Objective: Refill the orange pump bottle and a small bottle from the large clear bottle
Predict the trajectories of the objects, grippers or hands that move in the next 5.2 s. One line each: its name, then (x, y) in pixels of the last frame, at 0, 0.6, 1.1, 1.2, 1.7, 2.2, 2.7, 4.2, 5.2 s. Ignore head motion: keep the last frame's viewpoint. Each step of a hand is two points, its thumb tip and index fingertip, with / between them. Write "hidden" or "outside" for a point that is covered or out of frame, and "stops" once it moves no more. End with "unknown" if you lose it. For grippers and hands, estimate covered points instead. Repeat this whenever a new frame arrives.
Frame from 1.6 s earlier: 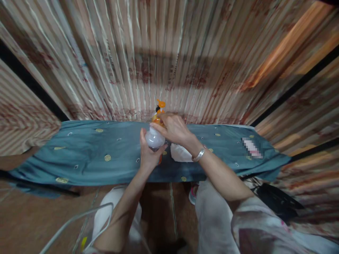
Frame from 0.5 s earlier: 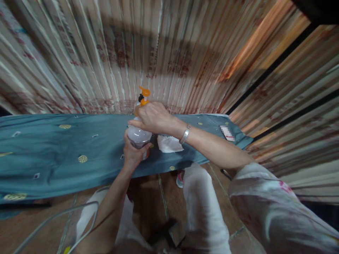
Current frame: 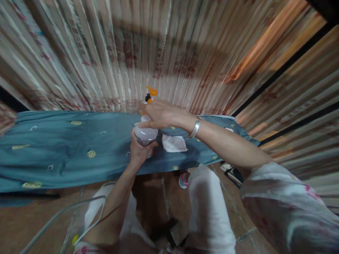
white screw cap: (145, 119) (146, 120) (145, 119) (146, 119) (147, 119) (146, 119) (145, 118) (159, 152) (159, 152)
right hand: (140, 124)/(141, 113) (145, 125)/(145, 119) (141, 126)/(143, 115) (142, 123)/(146, 117) (147, 114)/(154, 111) (145, 126)/(143, 118) (141, 125)/(144, 115) (158, 156)/(157, 149) (181, 140)/(182, 135)

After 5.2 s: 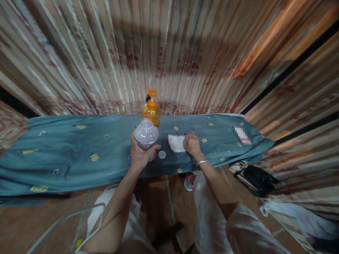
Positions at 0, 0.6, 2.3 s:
orange translucent bottle: (151, 114) (150, 113) (176, 132)
left hand: (156, 145)/(138, 131) (157, 146)/(130, 128) (182, 142)/(170, 132)
right hand: (185, 141)/(186, 135) (146, 110)/(150, 99) unknown

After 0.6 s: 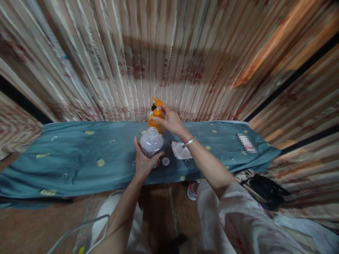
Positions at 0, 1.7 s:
orange translucent bottle: (156, 121) (179, 139)
left hand: (162, 152)/(136, 135) (186, 150)/(175, 139)

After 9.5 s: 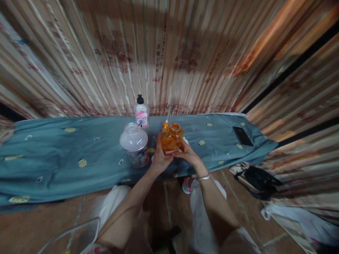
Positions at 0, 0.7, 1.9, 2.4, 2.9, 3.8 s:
orange translucent bottle: (172, 140) (177, 136) (182, 130) stops
right hand: (170, 155)/(171, 138) (169, 150)/(174, 139) (174, 142)/(181, 134) (173, 143)/(181, 134) unknown

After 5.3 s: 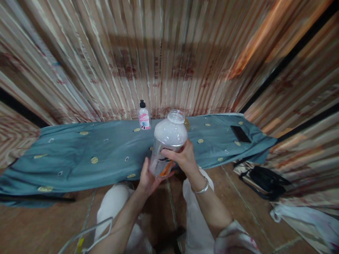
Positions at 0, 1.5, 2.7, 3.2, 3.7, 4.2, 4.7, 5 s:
large clear plastic bottle: (168, 143) (147, 125) (146, 133) (145, 133) (148, 133) (149, 132) (148, 132) (146, 131)
orange translucent bottle: (186, 125) (183, 128) (178, 130) (177, 128) stops
left hand: (148, 154)/(164, 155) (128, 133)/(137, 131) (122, 136)/(132, 137) (122, 137)/(130, 137) (125, 136)/(133, 136) (126, 134)/(134, 135) (126, 135)/(132, 136) (124, 135)/(131, 136)
right hand: (157, 152)/(166, 130) (177, 134)/(182, 127) (173, 139)/(179, 130) (173, 138)/(180, 128) (176, 136)/(183, 127) stops

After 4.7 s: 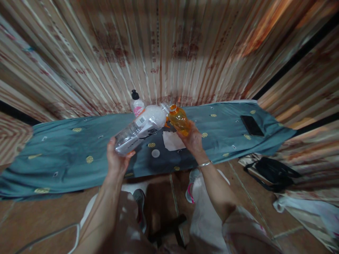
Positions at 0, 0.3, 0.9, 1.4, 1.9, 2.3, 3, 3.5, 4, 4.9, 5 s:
large clear plastic bottle: (141, 129) (140, 129) (138, 132) stops
left hand: (114, 135)/(124, 134) (112, 136)/(123, 135) (113, 140)/(116, 137) (113, 142)/(115, 136) (114, 142)/(114, 136) (114, 142)/(114, 135) (116, 147)/(107, 130) (117, 148)/(110, 132) stops

